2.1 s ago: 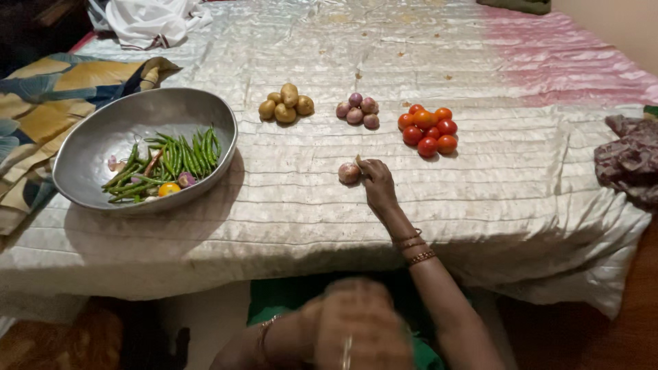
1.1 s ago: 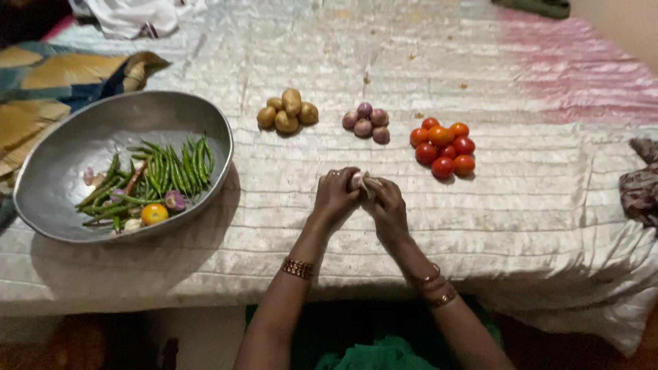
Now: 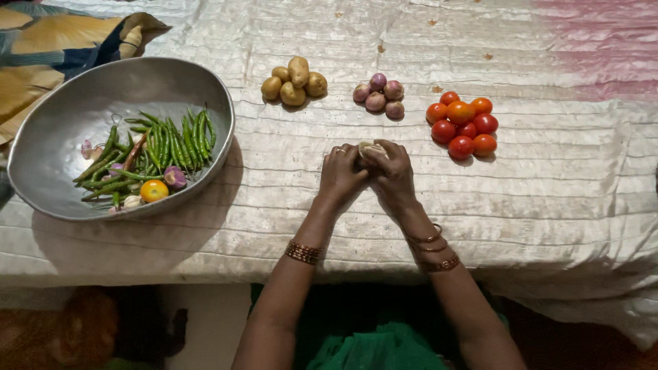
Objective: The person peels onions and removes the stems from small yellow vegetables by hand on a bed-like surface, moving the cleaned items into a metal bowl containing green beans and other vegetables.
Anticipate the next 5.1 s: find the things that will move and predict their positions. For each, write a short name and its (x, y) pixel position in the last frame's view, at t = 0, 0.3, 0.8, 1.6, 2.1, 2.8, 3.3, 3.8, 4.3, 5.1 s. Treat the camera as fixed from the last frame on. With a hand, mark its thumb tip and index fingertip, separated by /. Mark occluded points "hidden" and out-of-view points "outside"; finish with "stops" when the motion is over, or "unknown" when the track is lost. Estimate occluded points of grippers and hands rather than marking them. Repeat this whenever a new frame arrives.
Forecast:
small off-white wiping cloth: (371, 149) (383, 146) (369, 151) (384, 144) (379, 148) (393, 143) (380, 152) (383, 155) (374, 155) (372, 159)
left hand: (378, 171)/(367, 148) (380, 172)/(364, 143) (376, 174)/(361, 151) (381, 175)/(363, 157) (380, 179)/(368, 152) (385, 180)/(365, 156) (381, 185)/(370, 156) (383, 188)/(367, 159) (382, 184)/(368, 159) (377, 182)/(368, 158)
right hand: (371, 167)/(367, 149) (386, 163)/(377, 145) (366, 173)/(367, 151) (378, 161)/(379, 144) (380, 165)/(374, 149) (380, 167)/(384, 147) (377, 174)/(374, 153) (379, 171)/(378, 155) (369, 175)/(369, 156) (368, 177)/(369, 158)

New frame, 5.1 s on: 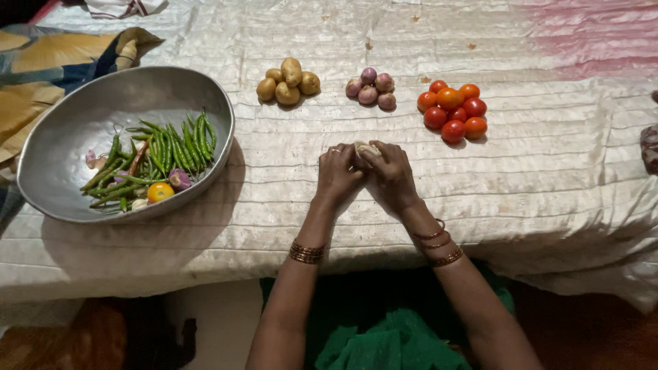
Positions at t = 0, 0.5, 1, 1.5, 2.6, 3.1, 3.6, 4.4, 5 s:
small off-white wiping cloth: (366, 149) (372, 145) (381, 139) (372, 145) (369, 147) (363, 160) (374, 166) (372, 150) (378, 148)
right hand: (364, 168)/(363, 148) (372, 164)/(367, 146) (379, 163)/(374, 142) (370, 165)/(367, 147) (365, 166)/(363, 150) (357, 180)/(356, 169) (367, 173)/(375, 169) (369, 168)/(366, 150) (373, 169)/(371, 151)

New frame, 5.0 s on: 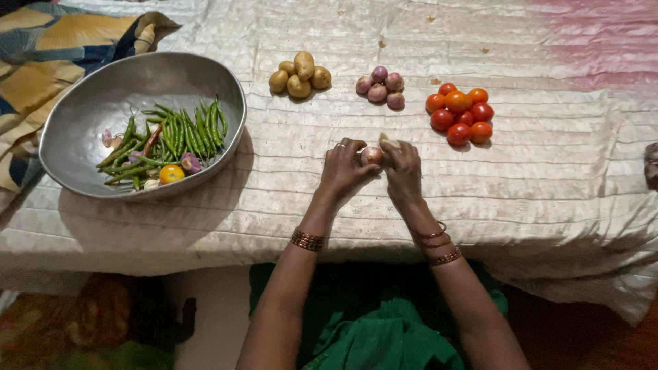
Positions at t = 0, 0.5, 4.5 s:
small off-white wiping cloth: (388, 141) (380, 145) (373, 140)
left hand: (382, 173)/(365, 147) (377, 175)/(369, 151) outside

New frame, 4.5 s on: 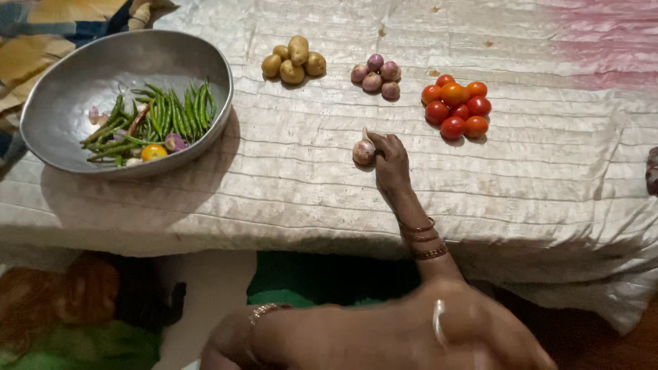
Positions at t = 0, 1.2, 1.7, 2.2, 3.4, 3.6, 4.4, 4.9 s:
small pinkish-purple onion: (363, 153) (361, 152) (369, 141) (365, 137) (366, 152) stops
small off-white wiping cloth: (370, 135) (371, 132) (379, 125) (377, 123) (373, 136) (376, 137) (380, 141) (364, 140)
left hand: outside (358, 349)/(354, 353) outside outside (368, 168)/(363, 129) (366, 167)/(366, 125) (369, 171)/(364, 146) (369, 168)/(359, 150)
right hand: (381, 156)/(368, 134) (358, 154)/(363, 129) (364, 151)/(372, 123) (363, 146)/(369, 120) (375, 153)/(368, 136) (371, 155)/(370, 137) (380, 157)/(373, 140) (363, 158)/(362, 138)

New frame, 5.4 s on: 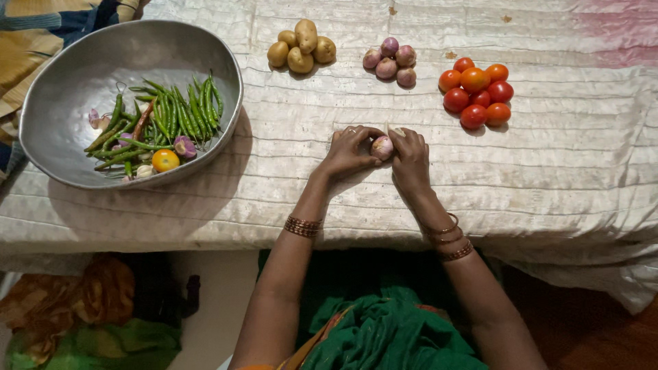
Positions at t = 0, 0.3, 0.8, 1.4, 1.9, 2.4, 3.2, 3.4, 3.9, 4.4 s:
small off-white wiping cloth: (395, 132) (395, 128) (394, 132) (381, 136) (394, 133) (385, 135) (393, 129) stops
right hand: (396, 152)/(389, 130) (382, 153)/(386, 132) (395, 151)/(387, 130) (378, 155)/(378, 136) (395, 151)/(390, 132) (378, 153)/(382, 133) (386, 148)/(387, 131) (384, 150)/(382, 131) (395, 150)/(391, 129) (391, 149)/(386, 129)

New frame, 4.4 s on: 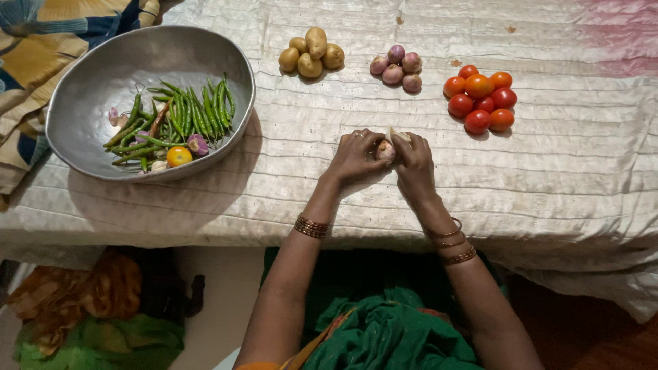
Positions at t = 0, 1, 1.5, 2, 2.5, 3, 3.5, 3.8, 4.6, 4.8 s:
small pinkish-purple onion: (385, 150) (385, 152) (387, 152) (385, 152) (387, 151) (389, 145) (388, 126) (389, 126) (385, 124) (388, 132)
small off-white wiping cloth: (397, 136) (399, 136) (400, 134) (397, 136) (401, 133) (397, 142) (412, 135) (404, 120) stops
left hand: (395, 167)/(384, 141) (393, 170)/(384, 143) (393, 174)/(383, 134) (397, 170)/(381, 136) (393, 171)/(385, 130) (393, 157)/(390, 132) (395, 134)/(389, 112) (398, 139)/(392, 109) (394, 136)/(385, 112) (397, 146)/(393, 120)
right hand: (397, 153)/(392, 134) (395, 155)/(393, 136) (392, 154)/(395, 136) (401, 157)/(394, 137) (395, 151)/(395, 134) (402, 150)/(397, 130) (414, 146)/(417, 124) (405, 125)/(406, 105) (402, 132)/(398, 113) (402, 131)/(401, 112)

